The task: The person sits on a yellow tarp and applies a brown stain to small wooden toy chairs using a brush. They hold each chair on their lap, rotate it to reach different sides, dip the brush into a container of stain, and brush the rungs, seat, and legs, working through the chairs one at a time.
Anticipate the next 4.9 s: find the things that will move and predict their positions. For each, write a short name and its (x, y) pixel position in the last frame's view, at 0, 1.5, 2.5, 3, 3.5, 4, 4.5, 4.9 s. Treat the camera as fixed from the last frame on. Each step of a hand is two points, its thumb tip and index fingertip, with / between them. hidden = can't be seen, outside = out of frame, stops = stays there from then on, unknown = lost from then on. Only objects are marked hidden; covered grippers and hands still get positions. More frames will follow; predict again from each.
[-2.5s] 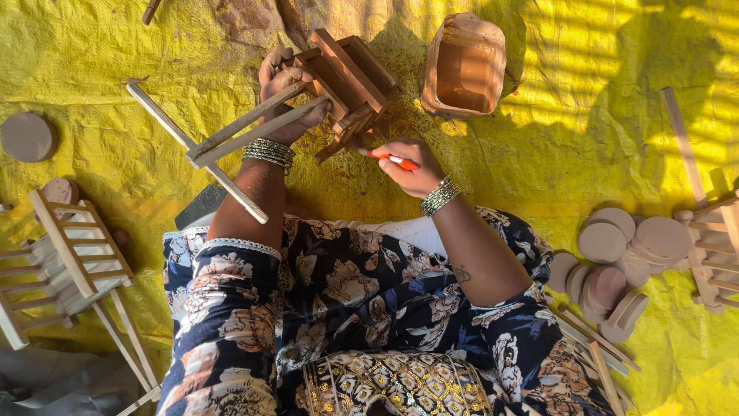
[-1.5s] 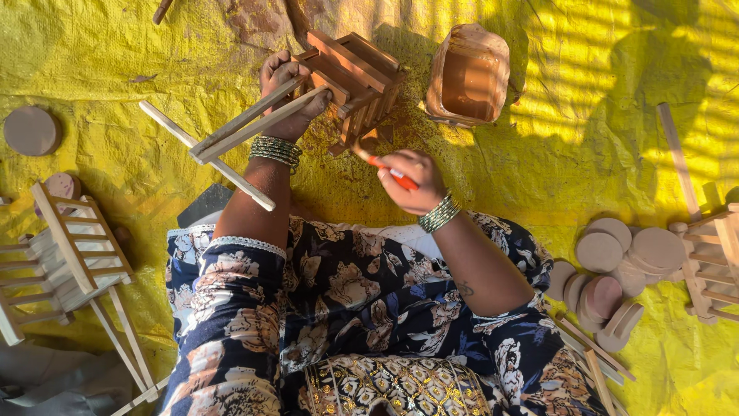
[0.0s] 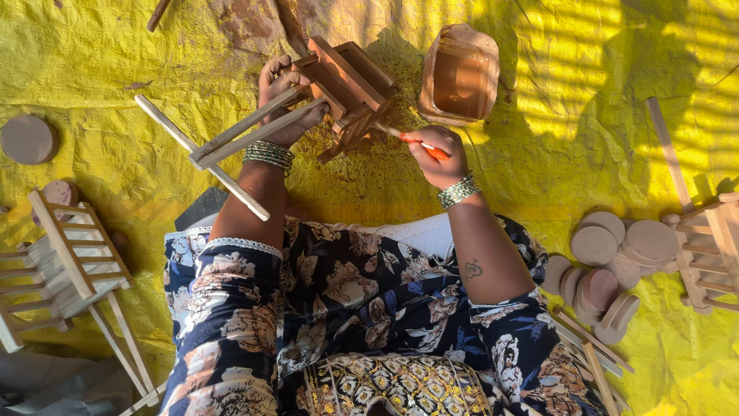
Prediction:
small wooden toy cart with slatted sides and long shafts: (339, 95) (338, 99) (330, 85) (338, 92) (320, 81) (329, 98) (344, 110) (353, 112)
paintbrush with orange handle: (411, 139) (410, 131) (387, 133) (442, 101) (430, 110) (419, 105) (431, 102) (434, 101)
left hand: (330, 108)/(296, 59) (327, 107)/(306, 79) (285, 68)/(283, 73) (296, 71)/(284, 75) (289, 66)/(283, 63) (286, 75)/(295, 86) (316, 88)/(325, 80) (338, 99)/(340, 90)
right hand: (407, 142)/(402, 137) (394, 119)/(388, 112) (388, 144)/(385, 127) (439, 93)/(437, 84) (436, 96)/(428, 93) (448, 118)/(431, 106) (446, 114)/(439, 105) (437, 115)/(437, 102)

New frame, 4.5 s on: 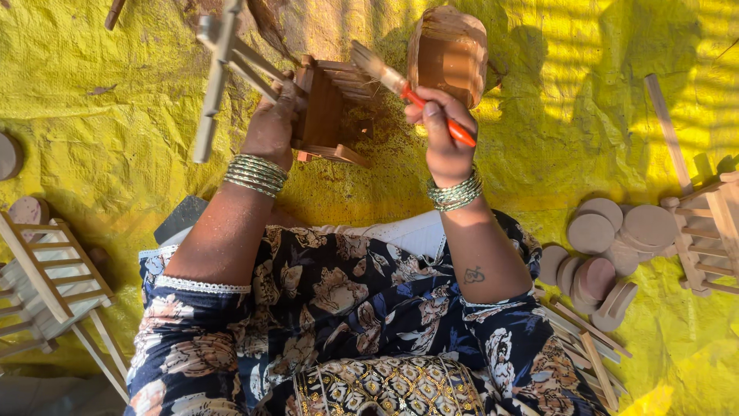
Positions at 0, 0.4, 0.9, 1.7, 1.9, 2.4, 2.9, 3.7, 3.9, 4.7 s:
small wooden toy cart with slatted sides and long shafts: (321, 106) (332, 108) (332, 107) (329, 107) (328, 108) (327, 125) (320, 116) (320, 111) stops
paintbrush with orange handle: (412, 96) (413, 96) (399, 107) (454, 102) (372, 118) (384, 134) (380, 135) (385, 115) (449, 93) (486, 95)
left hand: (289, 85)/(299, 75) (314, 95)/(316, 85) (314, 92)/(317, 78) (311, 90)/(316, 82) (305, 88)/(315, 81) (289, 85)/(307, 98) (307, 108)/(288, 90) (294, 105)/(284, 102) stops
right hand: (429, 109)/(421, 98) (417, 112)/(417, 98) (399, 121)/(401, 104) (468, 98)/(459, 92) (380, 133)/(375, 121) (384, 132)/(382, 132) (382, 141)/(377, 133) (384, 126)/(382, 113) (447, 105)/(446, 97) (489, 82)/(484, 83)

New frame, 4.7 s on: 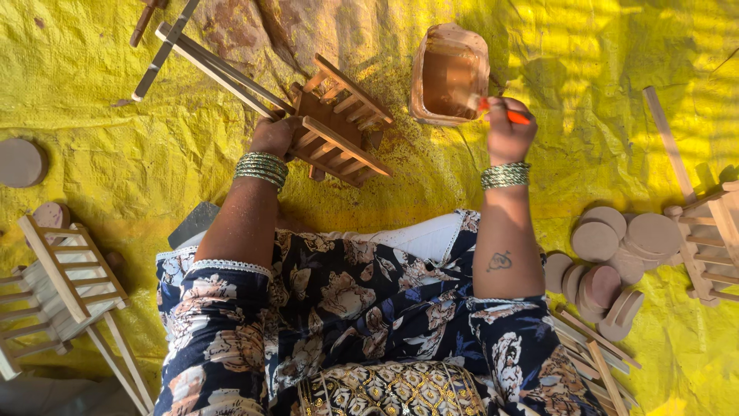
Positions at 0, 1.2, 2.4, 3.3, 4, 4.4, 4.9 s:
paintbrush with orange handle: (490, 106) (386, 142) (392, 135) (384, 135) (390, 128) (388, 139) (405, 136)
left hand: (303, 115)/(291, 112) (293, 119)/(293, 126) (296, 117)/(294, 125) (302, 117)/(289, 119) (296, 116)/(290, 124) stops
right hand: (492, 94)/(488, 95) (383, 150)/(380, 139) (392, 145)/(390, 137) (380, 139)/(377, 126) (388, 141)/(384, 132) (388, 142)/(385, 134) (400, 136)/(398, 130)

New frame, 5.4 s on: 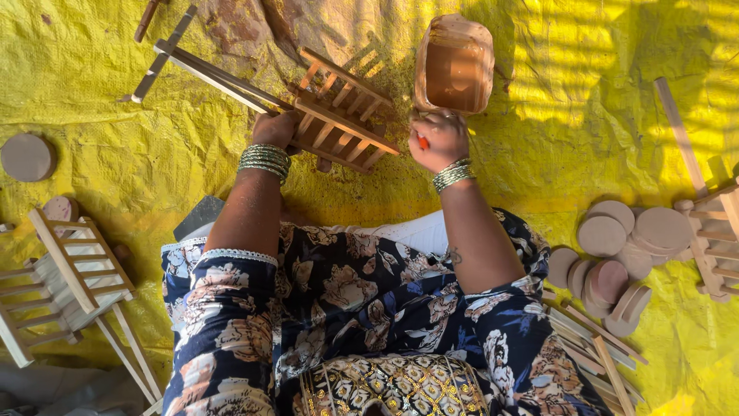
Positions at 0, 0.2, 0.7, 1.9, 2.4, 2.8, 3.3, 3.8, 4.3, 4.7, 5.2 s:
small wooden toy cart with slatted sides and long shafts: (328, 116) (328, 114) (329, 118) (333, 115) (336, 121) (331, 122) (271, 97) (243, 109) (276, 83) (321, 69) (310, 54)
paintbrush with orange handle: (420, 134) (399, 125) (402, 140) (377, 108) (361, 117) (383, 150) (408, 162) (432, 221) (463, 149) (400, 122) (368, 74)
left hand: (298, 110)/(294, 120) (300, 110)/(296, 123) (303, 111)/(297, 122) (315, 109)/(292, 102) (324, 110)/(301, 102) (321, 111)/(297, 103) (259, 97)/(241, 93) (250, 113)/(219, 114) (286, 95)/(260, 91) (307, 66)/(301, 84) (302, 36)/(298, 38)
right hand: (409, 129)/(407, 122) (400, 131)/(397, 122) (391, 136)/(393, 126) (383, 127)/(378, 114) (361, 130)/(355, 115) (363, 138)/(358, 128) (387, 155)/(379, 133) (403, 195)/(399, 168) (457, 104)/(444, 99) (394, 99)/(383, 100) (376, 56)/(364, 64)

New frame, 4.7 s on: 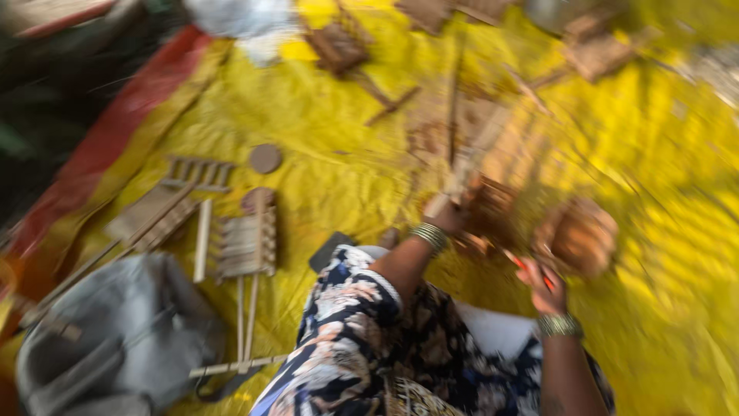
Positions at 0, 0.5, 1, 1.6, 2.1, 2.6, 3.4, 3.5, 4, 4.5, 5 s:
small wooden toy cart with slatted sides and long shafts: (483, 208) (476, 195) (479, 202) (467, 212) (472, 214) (473, 214) (470, 212) (471, 213) (467, 210) stops
paintbrush with orange handle: (527, 268) (508, 224) (509, 220) (521, 233) (510, 221) (496, 223) (543, 218) (525, 218) (496, 228) (479, 226) (504, 234)
left hand: (475, 203)/(461, 210) (479, 184)/(471, 181) (475, 176)/(473, 182) (458, 190)/(456, 189) (465, 192)/(463, 184) (467, 196)/(465, 191) (462, 194)/(463, 189) (463, 195)/(464, 190) (431, 169)/(425, 156) (393, 165)/(391, 137) (390, 160)/(409, 161)
right hand: (530, 251)/(518, 248) (521, 215)/(507, 216) (511, 213)/(507, 208) (533, 220)/(524, 218) (513, 233)/(515, 221) (501, 230)/(499, 219) (550, 240)/(552, 229) (531, 238)/(532, 228) (519, 231)/(505, 227) (494, 228)/(484, 225) (518, 226)/(509, 232)

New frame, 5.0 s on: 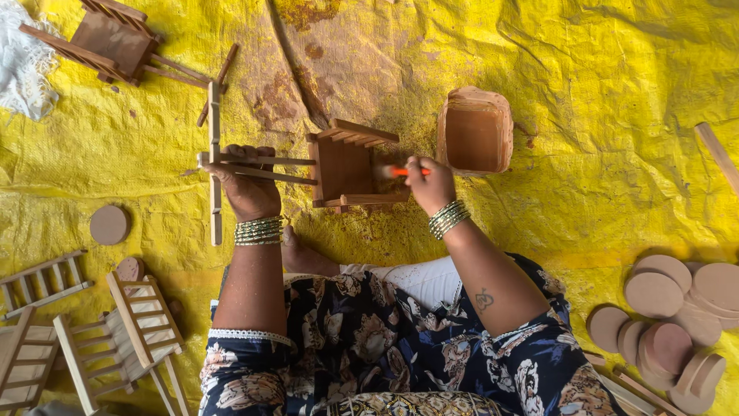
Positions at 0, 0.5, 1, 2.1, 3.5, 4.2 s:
small wooden toy cart with slatted sides and long shafts: (339, 168) (339, 170) (327, 153) (333, 168) (339, 133) (346, 134)
paintbrush with orange handle: (400, 172) (420, 176) (404, 164) (512, 145) (491, 135) (445, 147)
left hand: (205, 169)/(237, 155) (210, 165)/(239, 154) (178, 170)/(197, 160) (217, 148)/(221, 151) (272, 143)/(271, 136) (265, 142)/(268, 139)
right hand: (408, 157)/(405, 166) (426, 157)/(422, 171) (443, 149)/(432, 155) (544, 127)/(529, 136) (529, 127)/(509, 133) (491, 131)/(472, 140)

